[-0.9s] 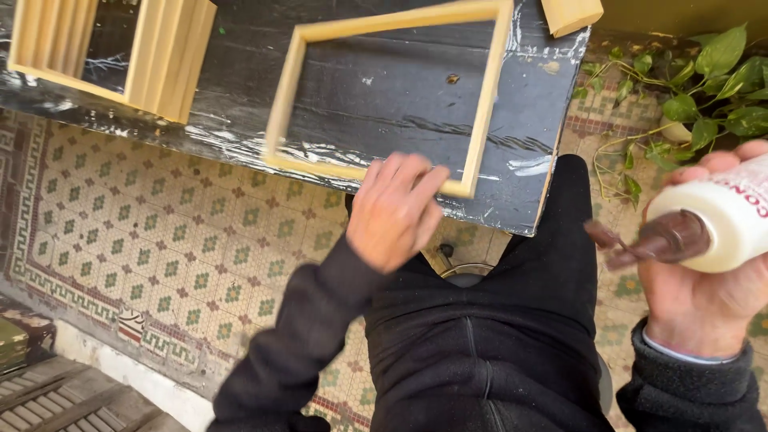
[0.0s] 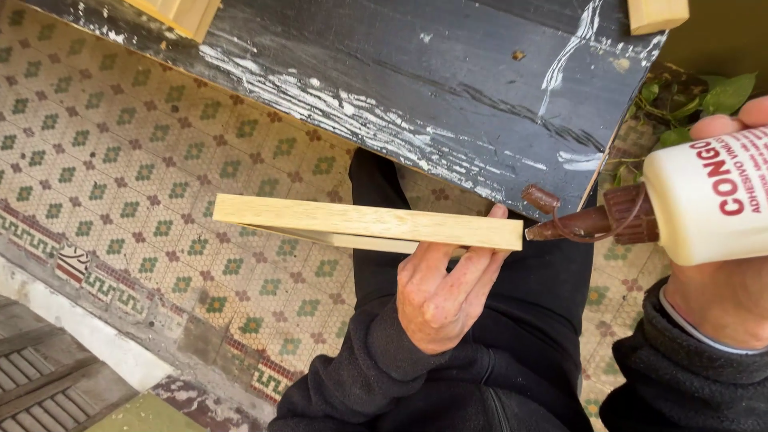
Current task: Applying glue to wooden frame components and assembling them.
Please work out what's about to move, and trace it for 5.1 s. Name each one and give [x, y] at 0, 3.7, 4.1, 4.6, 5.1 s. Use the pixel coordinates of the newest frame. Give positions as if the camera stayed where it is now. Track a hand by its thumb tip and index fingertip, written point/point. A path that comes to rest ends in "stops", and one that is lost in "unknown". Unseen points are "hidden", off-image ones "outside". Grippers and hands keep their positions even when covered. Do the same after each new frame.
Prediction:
rectangular light wooden frame: [370, 226] [265, 208] [331, 131] [546, 59] [486, 51]
left hand: [502, 245]/[501, 211] [368, 215]/[330, 172] [242, 214]/[234, 203] [334, 205]/[375, 247] [381, 198]/[458, 172]
right hand: outside/[741, 162] [389, 52]/outside [412, 197]/[402, 161] [695, 140]/[681, 86] [552, 50]/[578, 15]

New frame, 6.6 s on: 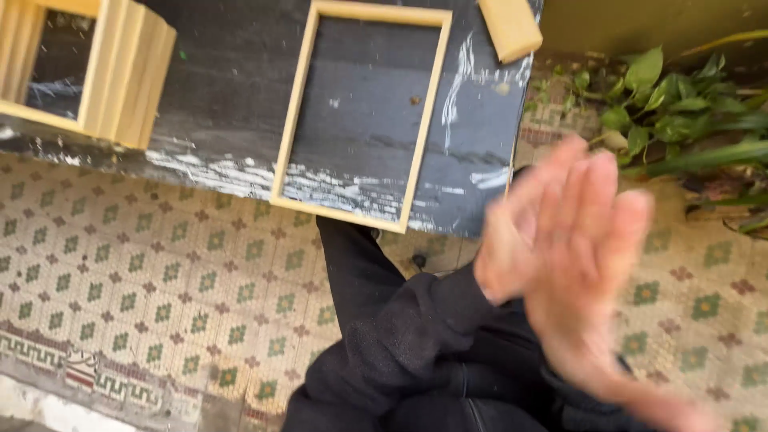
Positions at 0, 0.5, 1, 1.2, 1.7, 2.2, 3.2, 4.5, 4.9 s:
rectangular light wooden frame: [362, 115] [352, 130] [274, 258] [281, 285] [311, 296] [311, 293] [311, 290] stops
left hand: [596, 252]/[575, 161] [433, 70]/[420, 54] [356, 274]/[308, 256] [295, 290]/[261, 263] [344, 307]/[340, 268] [347, 302]/[344, 265] [341, 292]/[335, 253] [346, 296]/[344, 256] [345, 292]/[343, 255]
right hand: [697, 424]/[627, 214] [557, 177]/[559, 156] [364, 242]/[361, 209] [377, 281]/[373, 249] [403, 326]/[392, 273] [403, 331]/[393, 292] [425, 409]/[398, 286] [426, 397]/[413, 275] [482, 390]/[427, 255]

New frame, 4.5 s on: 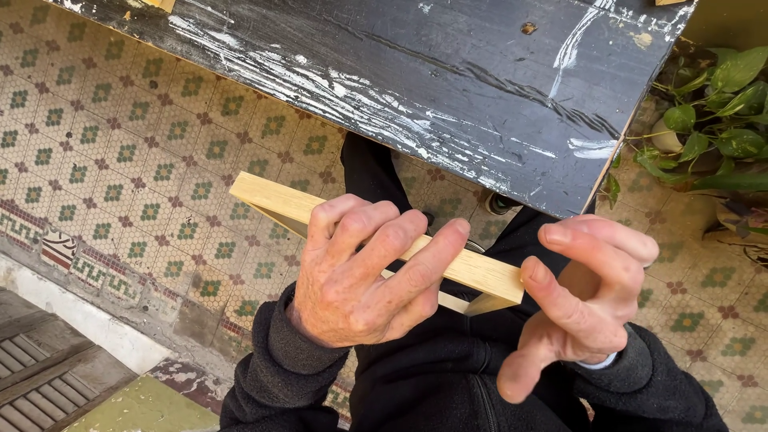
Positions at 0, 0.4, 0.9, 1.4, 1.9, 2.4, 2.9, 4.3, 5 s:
rectangular light wooden frame: [378, 245] [380, 244] [361, 240] [334, 223] [380, 241] [349, 262] [342, 258] [352, 259] [342, 251]
left hand: [434, 268]/[456, 223] [435, 264]/[456, 222] [388, 239]/[407, 198] [166, 205]/[136, 175] [412, 256]/[426, 205] [423, 276]/[437, 221] stops
right hand: [507, 405]/[526, 266] [625, 431]/[552, 248] [593, 359]/[584, 261] [504, 270]/[634, 182] [463, 281]/[543, 197] [483, 390]/[485, 249] outside/[484, 284] outside/[486, 270] [556, 405]/[541, 248]

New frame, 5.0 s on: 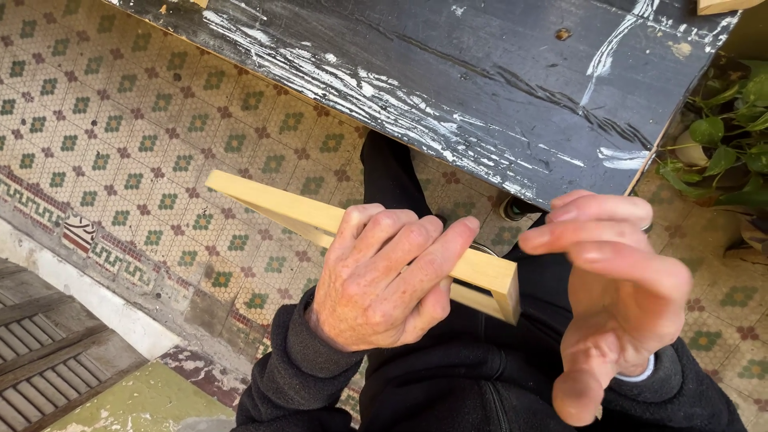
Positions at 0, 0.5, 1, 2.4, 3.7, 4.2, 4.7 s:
rectangular light wooden frame: [368, 244] [362, 238] [366, 248] [252, 304] [294, 299] [302, 301] [300, 302]
left hand: [444, 270]/[469, 215] [444, 273]/[467, 217] [358, 242]/[375, 199] [327, 309]/[322, 247] [378, 322]/[371, 269] stops
right hand: [588, 412]/[576, 251] [565, 426]/[628, 330] [566, 329]/[630, 210] [436, 328]/[433, 232] outside/[433, 293] outside/[444, 310] outside/[463, 288]

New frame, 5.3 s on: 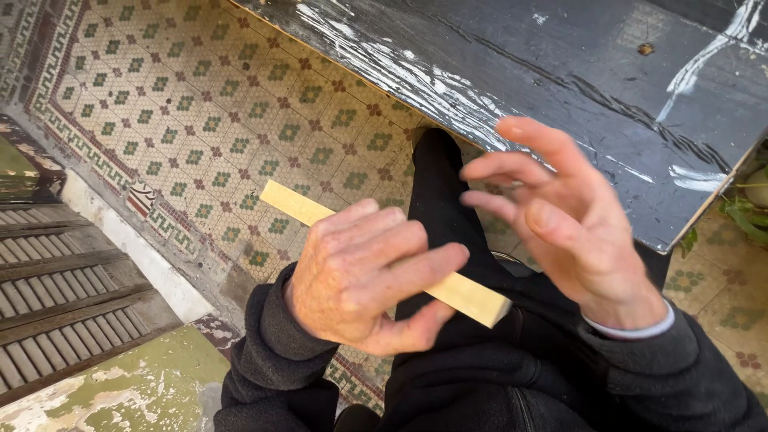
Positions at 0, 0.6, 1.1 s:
rectangular light wooden frame: [384, 254] [388, 226] [410, 220]
left hand: [442, 303]/[454, 255] [213, 209]/[241, 189] [449, 255]/[453, 202]
right hand: [530, 236]/[502, 132] [545, 286]/[660, 199] [488, 271]/[581, 190]

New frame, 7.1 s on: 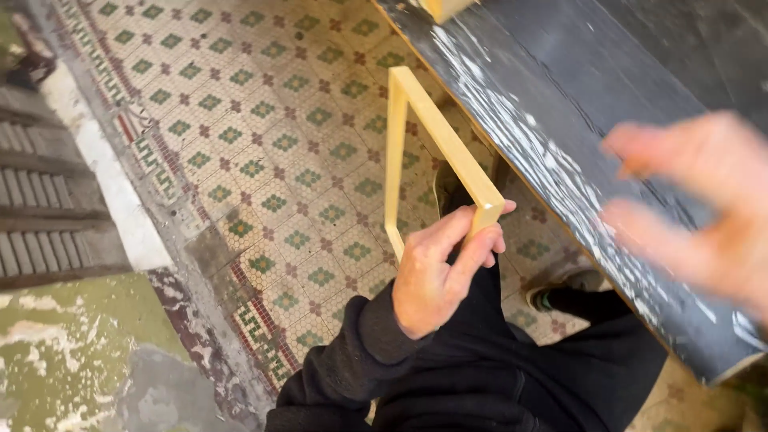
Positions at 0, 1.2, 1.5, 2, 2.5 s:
rectangular light wooden frame: [438, 174] [532, 200] [506, 197] [453, 203] [469, 194]
left hand: [494, 232]/[509, 208] [594, 300]/[620, 268] [539, 282]/[545, 265] [477, 252]/[472, 228] [562, 283]/[575, 247]
right hand: [581, 264]/[597, 172] [615, 311]/[726, 176] [696, 301]/[719, 207] [569, 367]/[572, 251] [553, 388]/[604, 273]

